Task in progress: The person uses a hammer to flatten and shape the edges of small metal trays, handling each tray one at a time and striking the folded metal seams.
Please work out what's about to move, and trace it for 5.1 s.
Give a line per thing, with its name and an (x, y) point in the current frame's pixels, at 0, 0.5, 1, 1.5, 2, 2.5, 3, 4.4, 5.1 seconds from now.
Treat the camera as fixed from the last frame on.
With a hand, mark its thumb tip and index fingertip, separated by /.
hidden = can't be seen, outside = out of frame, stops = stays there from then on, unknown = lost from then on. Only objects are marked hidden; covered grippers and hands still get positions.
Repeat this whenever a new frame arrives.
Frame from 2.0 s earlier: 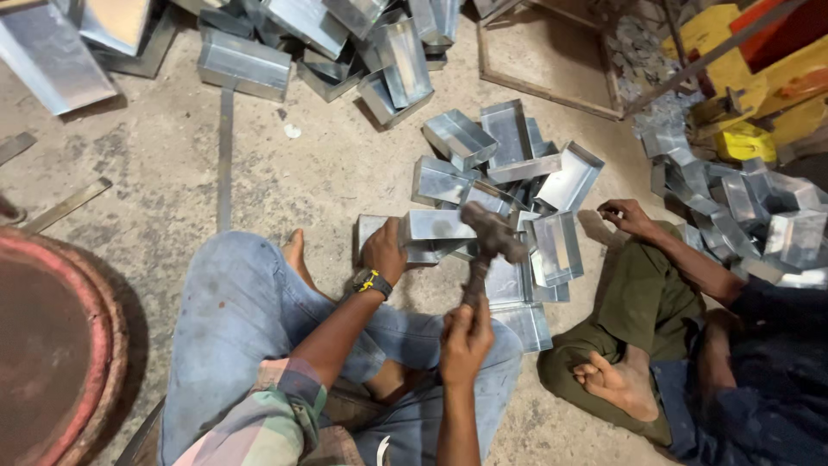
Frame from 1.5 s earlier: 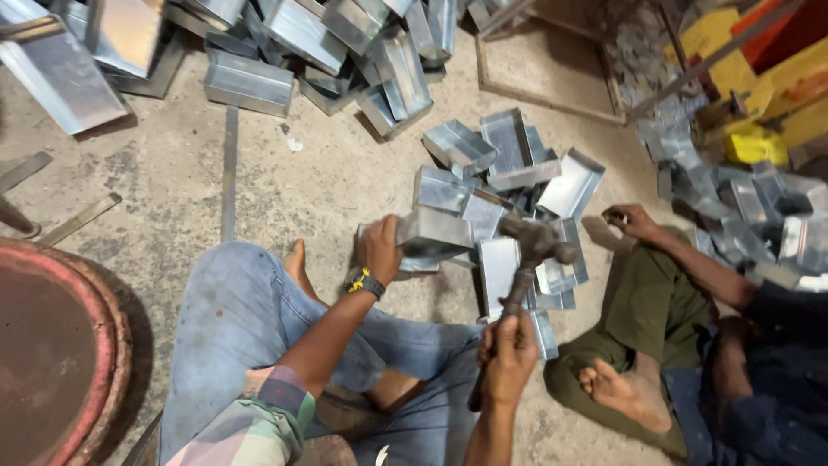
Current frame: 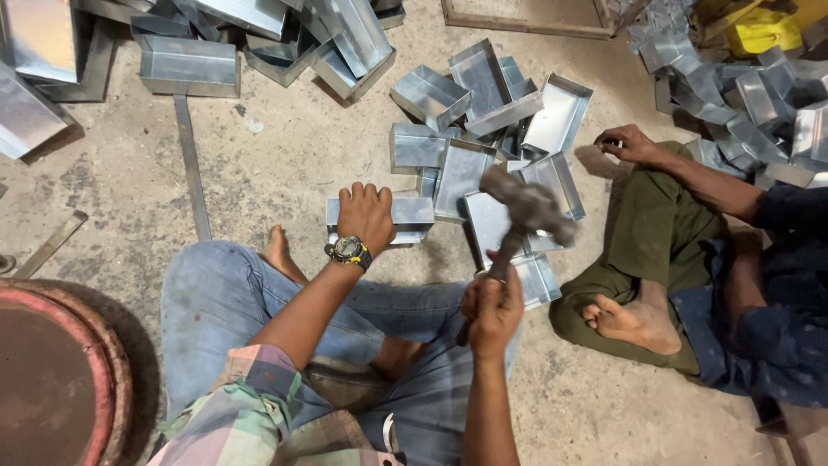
ball-peen hammer: (510, 243) (573, 273) (448, 237) (413, 232) (496, 228) (470, 248) (642, 280) (621, 284) (386, 231)
shiny folded metal tray: (384, 214) (393, 222) (411, 214) (413, 203) (372, 205) (375, 203) (368, 215) (374, 210) (400, 199)
left hand: (383, 211)/(382, 203) (345, 229)/(322, 199) (359, 234)/(353, 217) (364, 233)/(356, 212) (365, 198)/(367, 191) (338, 204)/(319, 168) (376, 222)/(368, 202) (330, 228)/(302, 201) (345, 227)/(335, 202)
right hand: (489, 280)/(489, 254) (537, 311)/(538, 284) (432, 272)/(433, 265) (404, 271)/(406, 275) (482, 281)/(488, 259) (468, 283)/(470, 268) (580, 306)/(590, 277) (537, 307)/(537, 276) (389, 268)/(399, 267)

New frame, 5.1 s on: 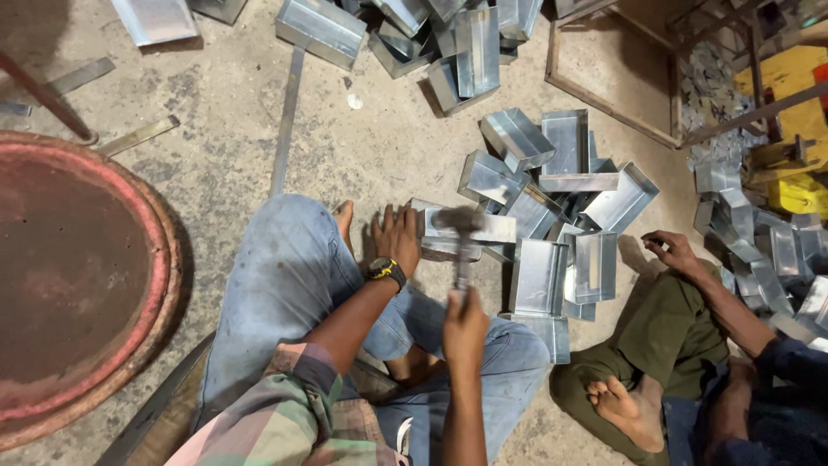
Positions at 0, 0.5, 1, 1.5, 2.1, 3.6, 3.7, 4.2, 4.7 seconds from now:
ball-peen hammer: (462, 256) (500, 270) (487, 267) (507, 250) (458, 260) (502, 298) (510, 295) (469, 296) (462, 286)
left hand: (409, 235)/(410, 209) (411, 235)/(411, 214) (412, 239)/(411, 214) (412, 235)/(411, 213) (417, 236)/(418, 218) (421, 225)/(428, 198) (419, 230)/(421, 201) (407, 237)/(409, 219) (410, 236)/(410, 216)
right hand: (455, 291)/(460, 293) (478, 315)/(487, 303) (466, 309)/(486, 292) (483, 291)/(516, 264) (462, 298)/(479, 273) (489, 320)/(506, 304) (492, 325)/(513, 307) (451, 331)/(471, 312) (450, 321)/(469, 300)

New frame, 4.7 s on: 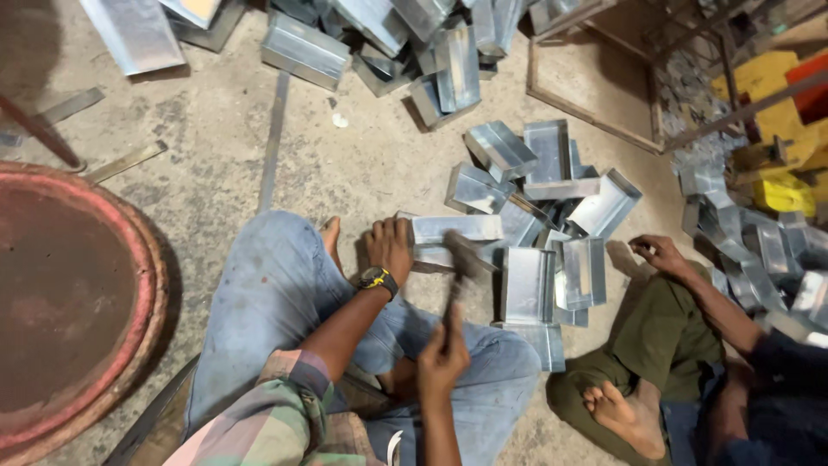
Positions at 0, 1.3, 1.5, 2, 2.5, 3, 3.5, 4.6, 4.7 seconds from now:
ball-peen hammer: (455, 287) (504, 331) (504, 320) (500, 322) (539, 334) (536, 330) (579, 319) (517, 286) (500, 272)
shiny folded metal tray: (528, 285) (528, 285) (528, 285) (528, 285) (533, 277) (453, 249) (449, 229) (432, 259) (434, 248)
left hand: (403, 240)/(402, 221) (428, 146)/(408, 156) (417, 214)/(398, 213) (401, 217)/(384, 218) (523, 296)/(523, 296) (456, 281)/(455, 279) (464, 228)/(447, 188) (438, 265)/(441, 220) (439, 259)/(442, 218)
right hand: (445, 323)/(463, 302) (490, 348)/(507, 339) (483, 339)/(497, 329) (480, 342)/(494, 331) (510, 356)/(529, 348) (510, 356)/(530, 345) (538, 358)/(570, 343) (497, 313)/(520, 294) (490, 310)/(506, 290)

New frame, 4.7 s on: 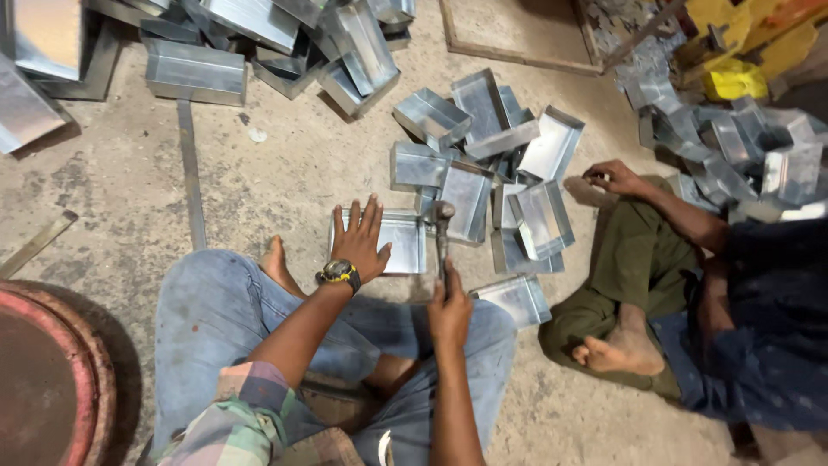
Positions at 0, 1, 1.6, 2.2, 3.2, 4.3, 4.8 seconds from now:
ball-peen hammer: (442, 246) (481, 260) (477, 260) (500, 252) (595, 266) (463, 273) (467, 284)
shiny folded metal tray: (380, 241) (417, 237) (397, 212) (388, 240) (404, 227) (397, 242) (390, 238)
left hand: (385, 250)/(377, 209) (419, 247)/(430, 216) (400, 216)/(377, 182) (397, 253)/(373, 214) (390, 253)/(387, 225) (377, 241)/(382, 211) (357, 257)/(345, 229)
right hand: (442, 285)/(453, 262) (468, 293)/(485, 275) (467, 304)/(483, 285) (474, 302)/(496, 281) (539, 303)/(579, 289) (454, 309)/(470, 284) (436, 305)/(465, 276)

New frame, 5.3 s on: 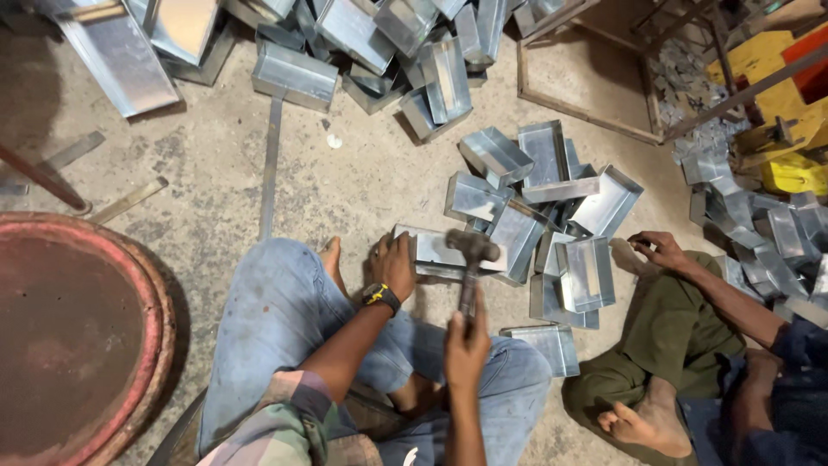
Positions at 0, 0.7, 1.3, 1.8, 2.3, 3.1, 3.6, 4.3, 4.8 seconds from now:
ball-peen hammer: (468, 282) (514, 284) (706, 357) (552, 299) (526, 297) (517, 304) (545, 332) (537, 336) (526, 330)
shiny folded metal tray: (455, 252) (442, 236) (431, 247) (434, 246) (435, 241) (439, 252) outside hidden hidden
left hand: (406, 254)/(405, 229) (423, 236)/(435, 207) (428, 246)/(433, 237) (430, 240)/(436, 232) (431, 240)/(438, 231) (402, 261)/(397, 266) outside (497, 272)/(498, 256) (483, 236)/(480, 237)
right hand: (455, 304)/(481, 278) (504, 319)/(526, 286) (620, 364)/(679, 368) (535, 325)/(559, 302) (508, 325)/(530, 301) (507, 328)/(528, 305) (531, 344)/(552, 334) (529, 342)/(544, 335) (520, 336)/(535, 328)

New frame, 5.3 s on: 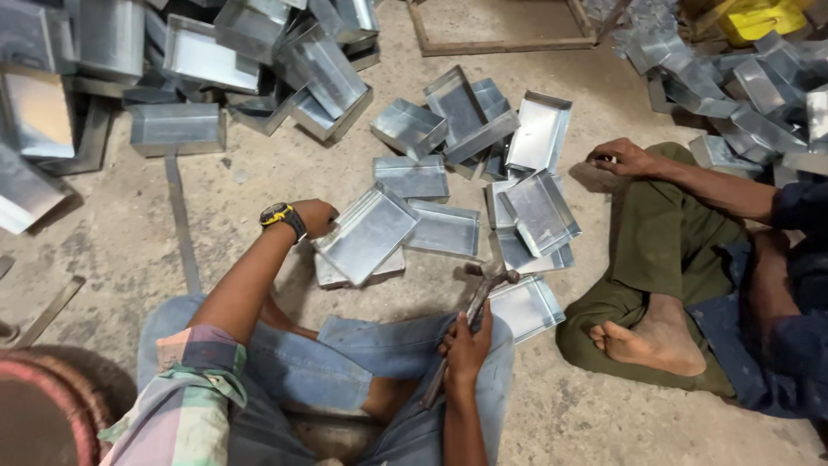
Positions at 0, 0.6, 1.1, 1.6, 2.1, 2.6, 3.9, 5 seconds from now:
ball-peen hammer: (474, 308) (458, 269) (430, 274) (458, 258) (444, 282) (447, 274) (430, 245) (479, 264)
shiny folded metal tray: (367, 234) (362, 225) (368, 232) (365, 261) (373, 261) (366, 227) (366, 253) (363, 244)
left hand: (335, 222)/(334, 220) (370, 225)/(344, 189) (367, 226)/(348, 191) (360, 269)/(342, 227) (355, 235)/(342, 218) (378, 239)/(358, 194) (376, 274)/(369, 246) (357, 249)/(356, 233)
right hand: (461, 313)/(483, 298) (442, 308)/(471, 278) (422, 298)/(436, 270) (436, 302)/(460, 273) (436, 300)/(452, 276) (437, 308)/(460, 279) (419, 285)/(434, 257) (450, 293)/(475, 270)

